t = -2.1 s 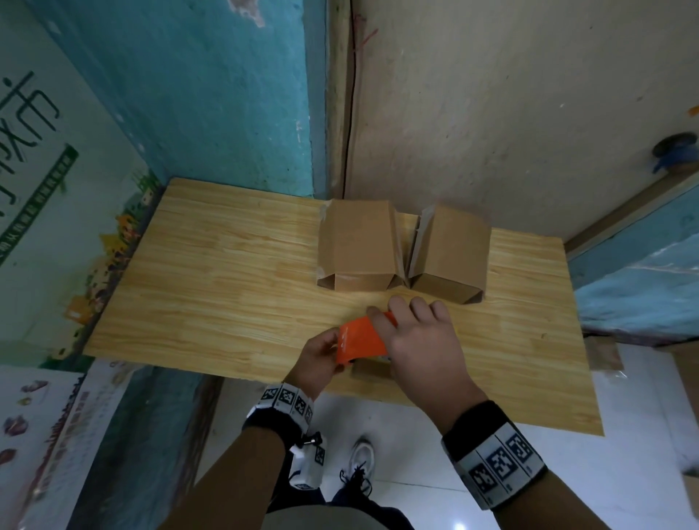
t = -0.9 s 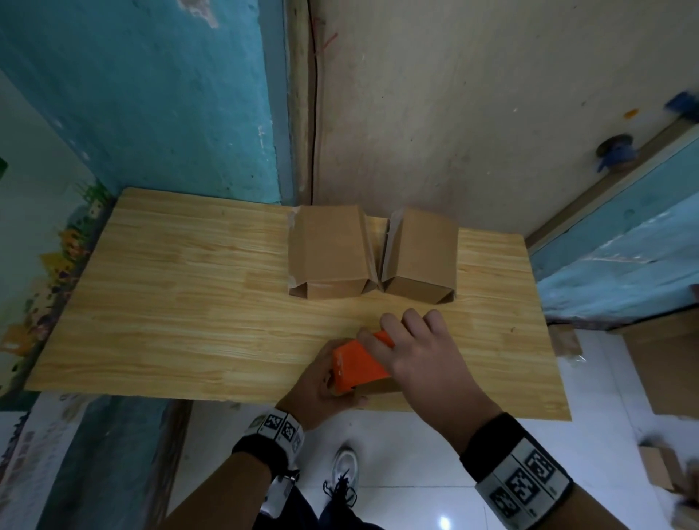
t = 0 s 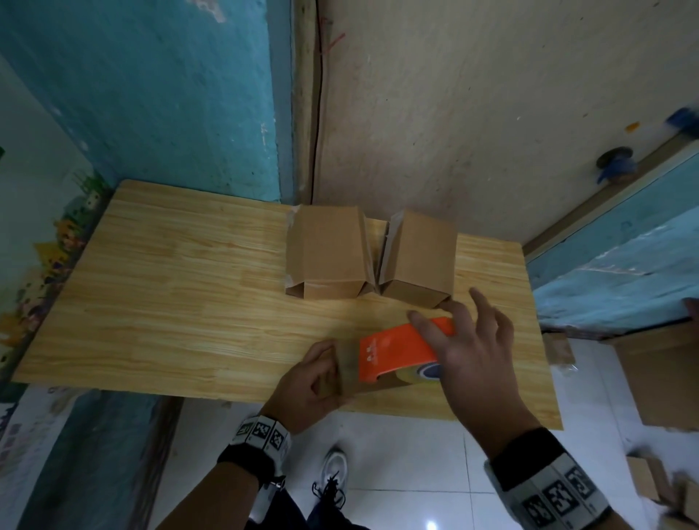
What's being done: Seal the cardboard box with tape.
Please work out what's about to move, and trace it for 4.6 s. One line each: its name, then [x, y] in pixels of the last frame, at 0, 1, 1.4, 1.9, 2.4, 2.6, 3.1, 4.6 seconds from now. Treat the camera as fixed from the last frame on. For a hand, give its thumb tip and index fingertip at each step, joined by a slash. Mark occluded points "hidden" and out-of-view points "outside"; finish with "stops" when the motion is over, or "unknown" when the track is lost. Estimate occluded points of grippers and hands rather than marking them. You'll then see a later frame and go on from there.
orange tape dispenser with tape roll: [408, 350] [414, 339] [426, 338] [424, 343] [432, 349] [434, 350] [436, 351] [413, 360]
small cardboard box: [355, 369] [357, 354] [356, 349] [349, 350] [345, 349] [344, 349] [345, 349] [333, 350]
left hand: [355, 401]/[356, 369] [337, 387]/[324, 376] [322, 380]/[299, 378] [314, 382]/[301, 374] [307, 380]/[294, 371] [307, 380]/[290, 371] [307, 379]/[288, 370] [365, 347]/[344, 324]
right hand: [425, 377]/[418, 316] [432, 358]/[431, 307] [436, 362]/[444, 311] [430, 365]/[445, 321] [447, 368]/[456, 332] [453, 367]/[457, 332] [455, 368]/[459, 334] [434, 373]/[422, 334]

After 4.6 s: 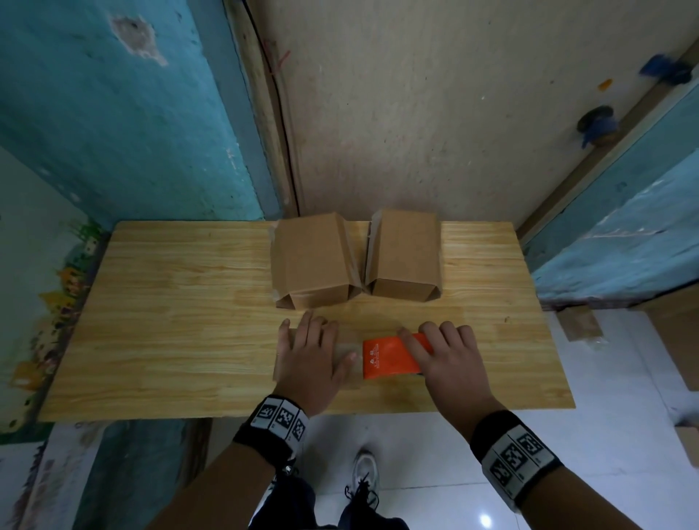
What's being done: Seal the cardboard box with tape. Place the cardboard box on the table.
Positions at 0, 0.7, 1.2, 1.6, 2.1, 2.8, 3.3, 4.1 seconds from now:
orange tape dispenser with tape roll: [399, 356] [397, 362] [396, 366] [393, 361] [417, 378] [418, 367] [433, 368] [433, 368]
small cardboard box: [322, 356] [321, 361] [321, 361] [319, 361] [317, 362] [326, 360] [322, 357] [305, 364]
left hand: [352, 350]/[332, 329] [353, 347]/[330, 319] [353, 347]/[330, 328] [353, 348]/[330, 333] [351, 351]/[330, 332] [344, 395]/[334, 319] [303, 348]/[289, 302] [270, 375]/[260, 336]
right hand: [425, 366]/[407, 329] [416, 385]/[395, 337] [424, 396]/[395, 342] [420, 374]/[391, 336] [431, 379]/[428, 340] [433, 361]/[456, 331] [346, 347]/[338, 351] [340, 373]/[333, 355]

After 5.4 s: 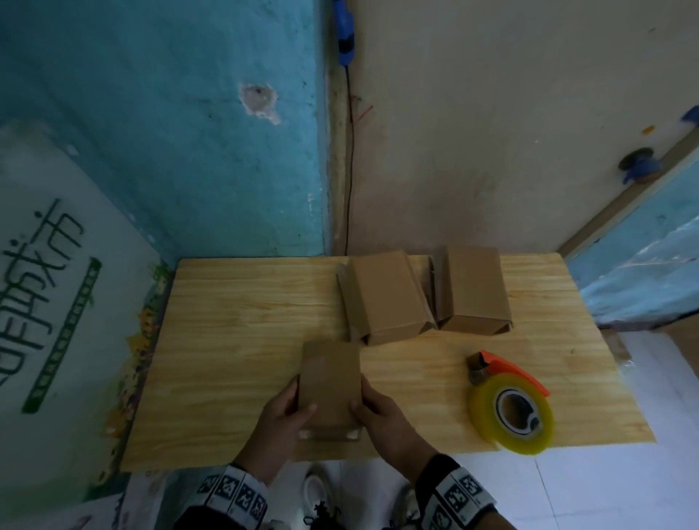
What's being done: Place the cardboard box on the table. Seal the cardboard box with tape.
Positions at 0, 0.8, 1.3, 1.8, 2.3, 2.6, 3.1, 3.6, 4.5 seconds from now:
orange tape dispenser with tape roll: [510, 405] [510, 405] [510, 405] [510, 405] [510, 405] [510, 405] [498, 401] [497, 407] [449, 357]
small cardboard box: [330, 388] [271, 316] [267, 300] stops
medium cardboard box: [386, 296] [386, 296] [386, 296] [384, 291] [394, 318] [406, 361] [420, 375] [422, 378] [413, 392]
left hand: [313, 401]/[313, 374] [248, 324]/[228, 312] [280, 286]/[282, 282] [371, 288]/[349, 288] [401, 343]/[377, 300] [401, 394]/[410, 342] [410, 373]/[429, 360] [406, 386]/[406, 363] [400, 382]/[410, 379]
right hand: [354, 396]/[346, 373] [296, 330]/[297, 328] [385, 311]/[376, 317] [416, 310]/[411, 299] [390, 367]/[392, 359] [413, 413]/[417, 409] [521, 401]/[524, 376] [530, 417]/[530, 392] [473, 372]/[485, 327]

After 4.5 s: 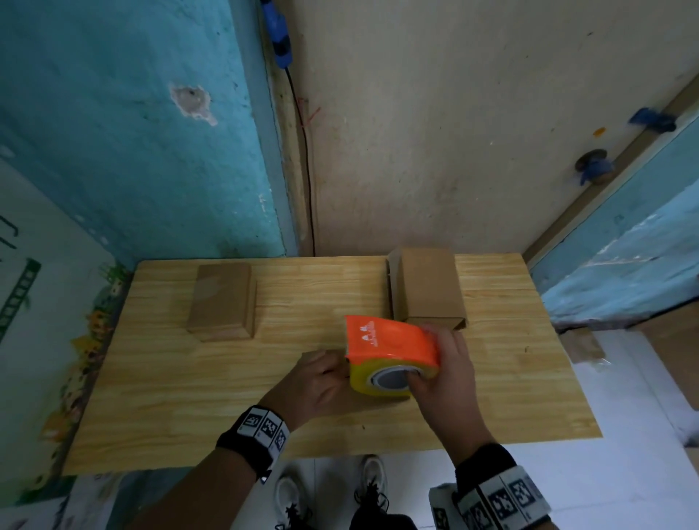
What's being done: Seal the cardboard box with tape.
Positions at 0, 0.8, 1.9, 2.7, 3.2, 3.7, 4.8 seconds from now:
orange tape dispenser with tape roll: [391, 356] [354, 352] [353, 358] [355, 357] [353, 357] [328, 364] [309, 366]
medium cardboard box: [353, 391] [339, 400] [339, 400] [339, 400] [339, 400] [339, 400] [317, 403]
left hand: [343, 381]/[353, 378] [311, 389]/[318, 368] [294, 369]/[307, 354] [295, 369]/[301, 347] [291, 365]/[304, 360] [285, 376]/[273, 362] [301, 392]/[293, 373]
right hand: [408, 370]/[417, 326] [380, 365]/[366, 311] [380, 375]/[367, 320] [385, 374]/[371, 319] [381, 374]/[369, 320] [347, 372]/[335, 330] [323, 379]/[307, 334]

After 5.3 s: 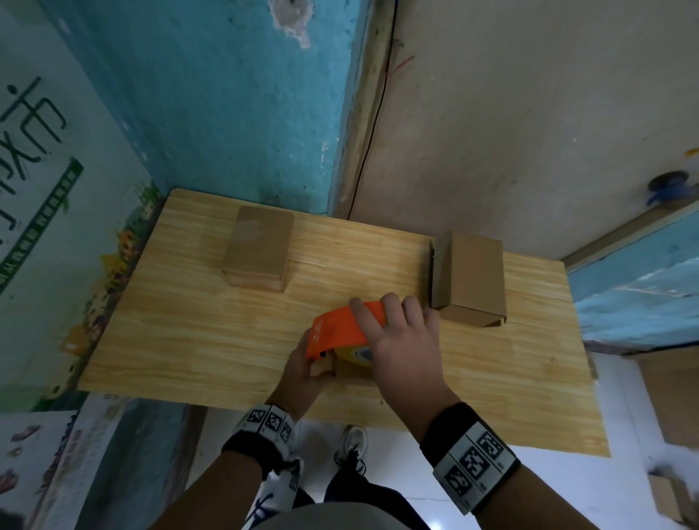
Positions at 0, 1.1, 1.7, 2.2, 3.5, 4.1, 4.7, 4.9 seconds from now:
orange tape dispenser with tape roll: [348, 332] [375, 334] [405, 336] [411, 335] [407, 343] [405, 347] [412, 345] [417, 352]
medium cardboard box: [354, 370] [373, 369] [386, 367] [387, 367] [387, 370] [389, 374] [400, 373] [400, 374]
left hand: [338, 365]/[331, 335] [362, 384]/[358, 347] [360, 388]/[336, 372] [361, 386]/[347, 319] [359, 387]/[364, 323] [368, 334]/[358, 316] [361, 331]/[357, 323] [363, 330]/[350, 321]
right hand: [368, 352]/[363, 300] [399, 346]/[379, 299] [426, 352]/[414, 300] [434, 344]/[425, 299] [444, 353]/[417, 311] [421, 378]/[411, 318] [406, 332]/[444, 342] [415, 332]/[454, 350]

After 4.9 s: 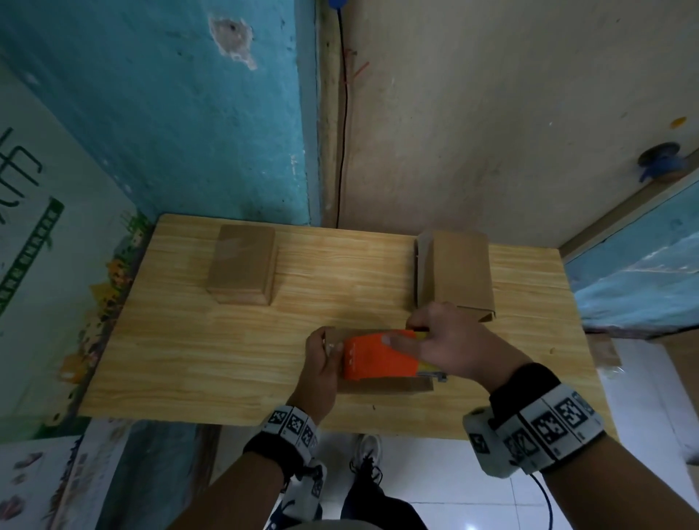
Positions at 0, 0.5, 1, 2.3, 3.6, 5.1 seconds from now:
orange tape dispenser with tape roll: [388, 356] [410, 352] [467, 362] [475, 364] [517, 366] [502, 361]
medium cardboard box: [379, 379] [377, 376] [378, 361] stops
left hand: [342, 337]/[333, 328] [343, 341]/[339, 328] [339, 342]/[341, 331] [415, 367]/[392, 322] [428, 344]/[396, 338] [429, 346]/[396, 336]
right hand: [382, 336]/[428, 351] [408, 331]/[450, 347] [461, 344]/[477, 360] [444, 359]/[461, 363] [481, 356]/[502, 360] [464, 359]/[489, 366]

